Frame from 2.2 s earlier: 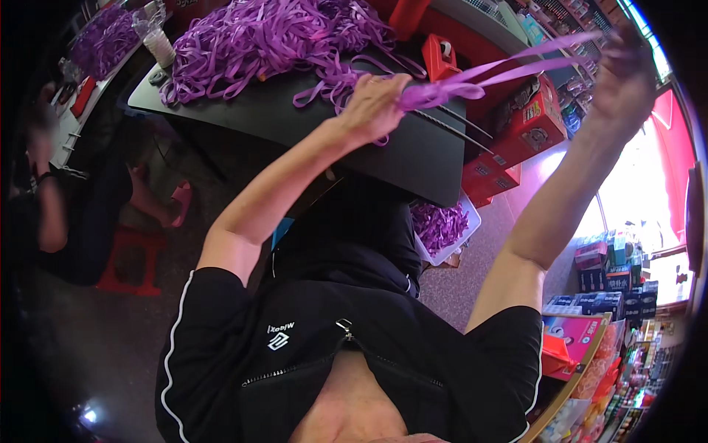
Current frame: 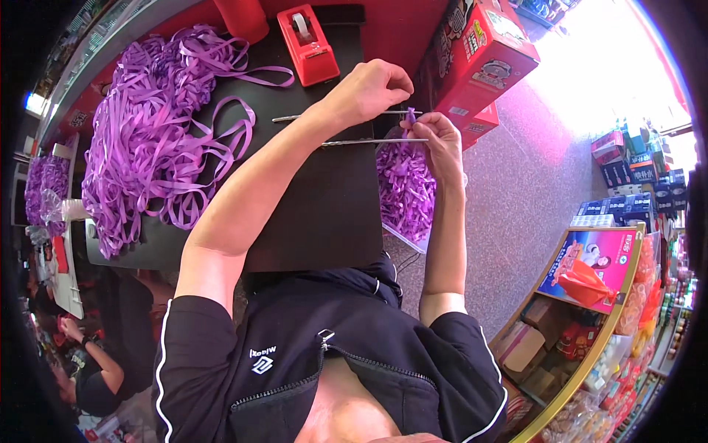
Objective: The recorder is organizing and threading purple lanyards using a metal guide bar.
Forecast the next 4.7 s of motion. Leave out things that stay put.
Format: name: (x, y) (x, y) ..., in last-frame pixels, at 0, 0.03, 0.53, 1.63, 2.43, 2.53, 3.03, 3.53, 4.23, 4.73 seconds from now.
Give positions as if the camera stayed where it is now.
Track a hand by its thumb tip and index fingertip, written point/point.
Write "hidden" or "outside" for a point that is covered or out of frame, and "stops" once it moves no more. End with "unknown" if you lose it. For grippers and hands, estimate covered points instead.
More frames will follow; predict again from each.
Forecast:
purple lanyard: (410, 119) (409, 118) (396, 121) (392, 126) (388, 138) (388, 136) (386, 141) (380, 150) (393, 184) (419, 216)
left hand: (405, 95)/(406, 90) (404, 95)/(405, 90) (395, 109)/(393, 105) stops
right hand: (418, 123)/(418, 120) (416, 123)/(416, 120) (401, 126)/(403, 124) (392, 132)/(391, 129) (387, 180)/(386, 177) (392, 173)/(390, 170) (389, 175)/(390, 174) (378, 185)/(380, 183) (396, 263)/(398, 258) (439, 346)/(438, 322)

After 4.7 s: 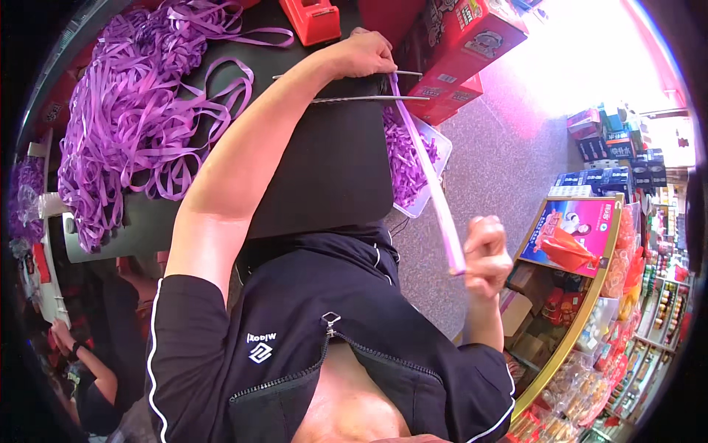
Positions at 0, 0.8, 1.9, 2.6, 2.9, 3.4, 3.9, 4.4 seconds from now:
purple lanyard: (427, 168) (401, 34) (391, 76) (396, 123) (404, 129) (408, 128) (412, 65) (395, 79)
left hand: (391, 70)/(386, 69) (386, 81)/(389, 76) (389, 76)/(397, 71) (385, 74)/(394, 67) (384, 74)/(395, 67) (386, 75)/(396, 68) (385, 74)/(391, 53) (385, 74)/(377, 52)
right hand: (465, 293)/(459, 270) outside (402, 3)/(376, 3) (416, 179)/(400, 179) (438, 196)/(413, 190) (453, 195)/(424, 187) (488, 35)/(429, 28) (419, 31)/(386, 36)

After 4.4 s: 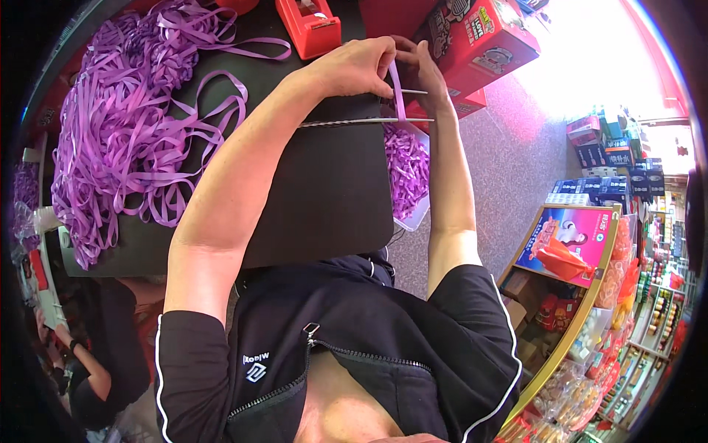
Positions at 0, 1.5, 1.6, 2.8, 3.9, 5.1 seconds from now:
purple lanyard: (398, 94) (406, 111) (403, 107) hidden (394, 120) hidden
left hand: (387, 91)/(380, 67) (395, 79)/(411, 90) (392, 79)/(411, 90) unknown
right hand: (425, 42)/(390, 46) (440, 117)/(413, 129) (440, 117)/(415, 128) outside/(352, 1) (348, 20)/(352, 31) (345, 23)/(345, 34)

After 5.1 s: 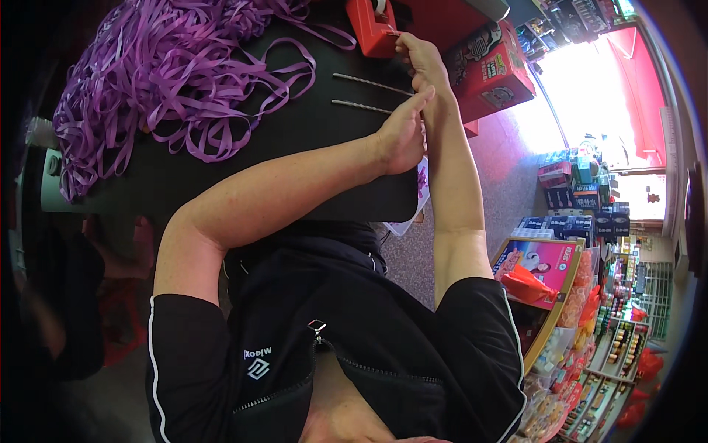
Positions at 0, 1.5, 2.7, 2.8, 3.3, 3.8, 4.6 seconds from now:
purple lanyard: hidden (436, 119) (429, 115) (430, 116) (428, 119) (421, 118) (427, 117)
left hand: (431, 89)/(450, 99) (438, 116)/(436, 119) (426, 102)/(433, 97) stops
right hand: (400, 39)/(396, 48) (450, 123)/(438, 121) (431, 115)/(434, 115) (435, 113)/(435, 113) (423, 124)/(412, 119) (423, 126)/(407, 111) (442, 115)/(425, 116)

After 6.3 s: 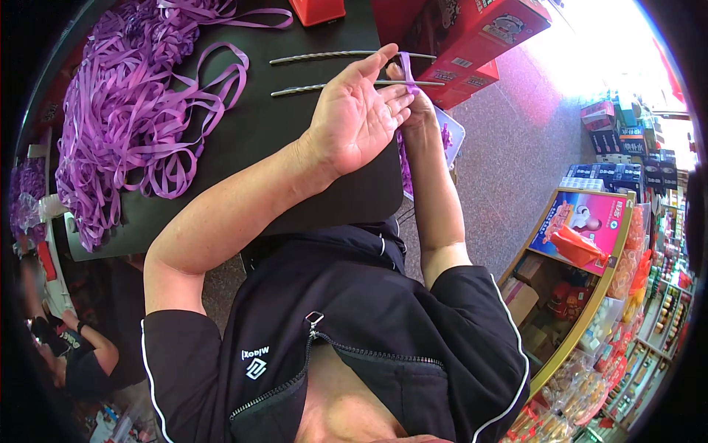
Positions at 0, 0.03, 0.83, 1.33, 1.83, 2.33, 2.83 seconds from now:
right hand: (403, 65)/(384, 77) (402, 65)/(383, 78) (404, 75)/(420, 73) (425, 65)/(430, 66) (434, 68)/(435, 69) (421, 60)/(413, 72) (406, 57)/(399, 51)

